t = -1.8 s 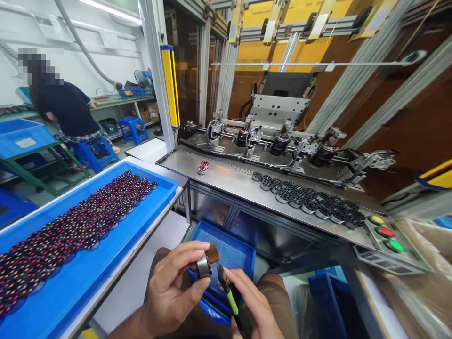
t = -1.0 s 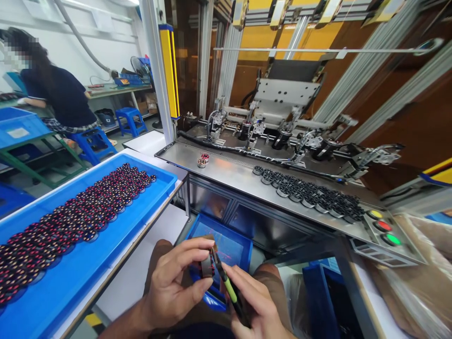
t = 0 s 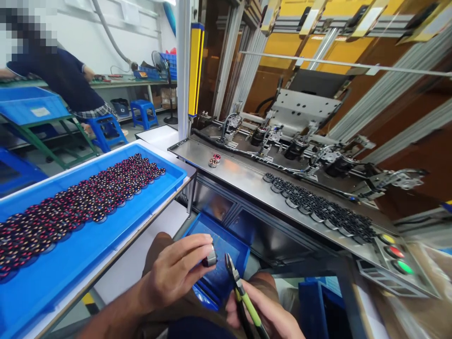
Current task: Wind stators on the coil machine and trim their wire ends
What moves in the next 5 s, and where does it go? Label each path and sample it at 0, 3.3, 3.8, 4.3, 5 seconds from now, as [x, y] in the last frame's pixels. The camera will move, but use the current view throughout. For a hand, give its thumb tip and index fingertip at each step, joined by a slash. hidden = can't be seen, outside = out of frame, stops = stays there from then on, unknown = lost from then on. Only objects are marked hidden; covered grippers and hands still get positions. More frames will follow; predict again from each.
green-handled wire cutters: [242, 293] hidden hidden [231, 165] [233, 164]
left hand: [207, 262]/[212, 249] [110, 244]/[118, 225] [130, 219]/[136, 208] [144, 205]/[148, 198] [160, 192]/[161, 187]

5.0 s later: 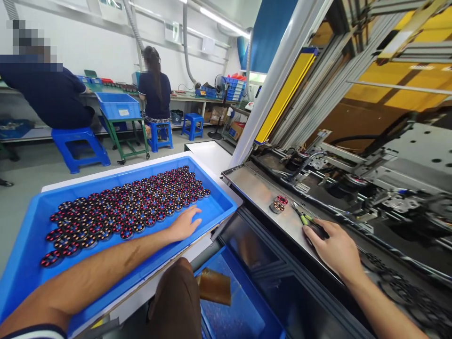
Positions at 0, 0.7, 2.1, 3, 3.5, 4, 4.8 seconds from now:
green-handled wire cutters: [307, 219] [302, 217] [329, 236] stops
stator with copper windings: [277, 207] [277, 207] hidden hidden hidden hidden outside
left hand: [199, 218]/[201, 211] [233, 195]/[235, 189] unknown

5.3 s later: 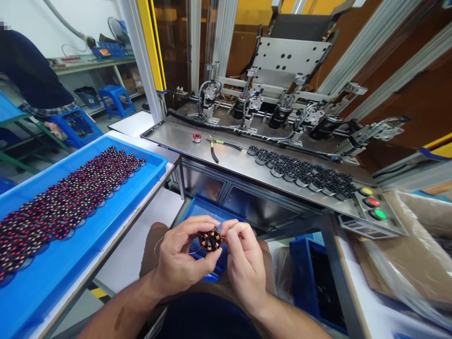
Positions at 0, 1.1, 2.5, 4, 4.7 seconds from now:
stator with copper windings: [210, 240] [211, 245] [226, 253] [230, 235] [234, 241]
left hand: [217, 245]/[215, 226] [215, 248]/[218, 231] [240, 275]/[243, 249] [223, 241]/[235, 224] [200, 239]/[221, 214]
right hand: [234, 228]/[228, 239] [225, 241]/[225, 253] [242, 290]/[226, 263] [246, 234]/[242, 244] [253, 239]/[248, 250]

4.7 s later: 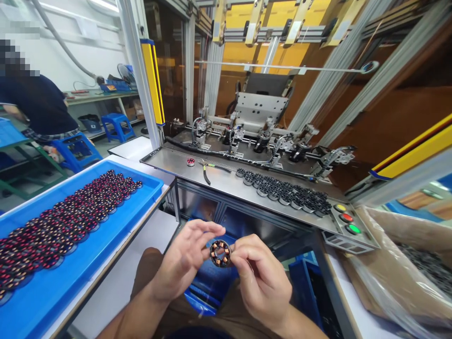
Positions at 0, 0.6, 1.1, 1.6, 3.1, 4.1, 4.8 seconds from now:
stator with copper windings: [220, 253] [219, 246] [225, 261] [228, 262] [217, 269] [217, 252] [217, 251]
left hand: [190, 252]/[208, 230] [217, 265]/[216, 242] [221, 255]/[232, 254] [230, 270]/[230, 250] [214, 241]/[227, 281] [205, 248]/[205, 228] [212, 256]/[209, 230]
right hand: [236, 252]/[231, 262] [236, 247]/[232, 258] [238, 257]/[232, 263] [239, 275]/[240, 251] [235, 249]/[231, 261] [235, 238]/[234, 251] [234, 234]/[232, 248]

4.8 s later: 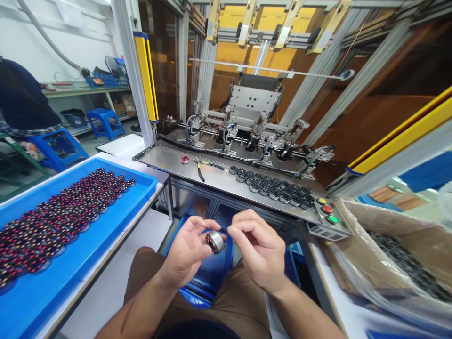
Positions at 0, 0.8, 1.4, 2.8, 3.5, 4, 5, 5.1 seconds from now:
green-handled wire cutters: [203, 166] [203, 166] [203, 166] [203, 166] [203, 166] [203, 167] [222, 276] [216, 277]
stator with copper windings: [215, 242] [214, 225] [227, 243] [206, 257] [160, 224] [149, 229] [196, 239] [192, 240]
left hand: [211, 246]/[207, 223] [215, 241]/[208, 223] [220, 260]/[215, 222] [205, 266]/[214, 248] [164, 232]/[161, 214] [151, 226]/[153, 220] [200, 248]/[198, 229] [196, 249]/[194, 229]
right hand: [231, 226]/[230, 238] [221, 240]/[215, 252] [226, 247]/[229, 230] [237, 230]/[244, 242] [198, 172]/[201, 161] [201, 171]/[206, 163] [214, 297]/[215, 254] [209, 291]/[207, 254]

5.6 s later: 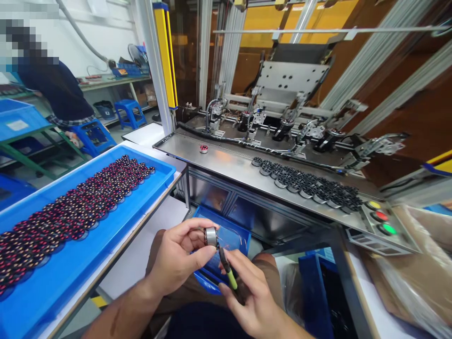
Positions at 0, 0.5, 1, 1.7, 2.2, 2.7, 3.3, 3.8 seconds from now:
green-handled wire cutters: [229, 272] [231, 271] [228, 273] [228, 268] [234, 254] [247, 282] [234, 277] [235, 276]
stator with copper windings: [210, 237] [209, 239] [209, 243] [210, 251] [208, 241] [211, 237] [209, 240] [208, 241]
left hand: [215, 247]/[212, 225] [206, 239]/[210, 230] [206, 243]/[211, 235] [208, 254]/[214, 243] [205, 253]/[203, 230] [207, 244]/[214, 234] [205, 246]/[207, 236] [202, 248]/[205, 234]
right hand: [227, 280]/[221, 248] [235, 279]/[226, 245] [232, 279]/[220, 243] [232, 281]/[220, 244] [231, 268]/[221, 245] [261, 327]/[243, 262] [246, 324]/[224, 255] [238, 312]/[222, 256]

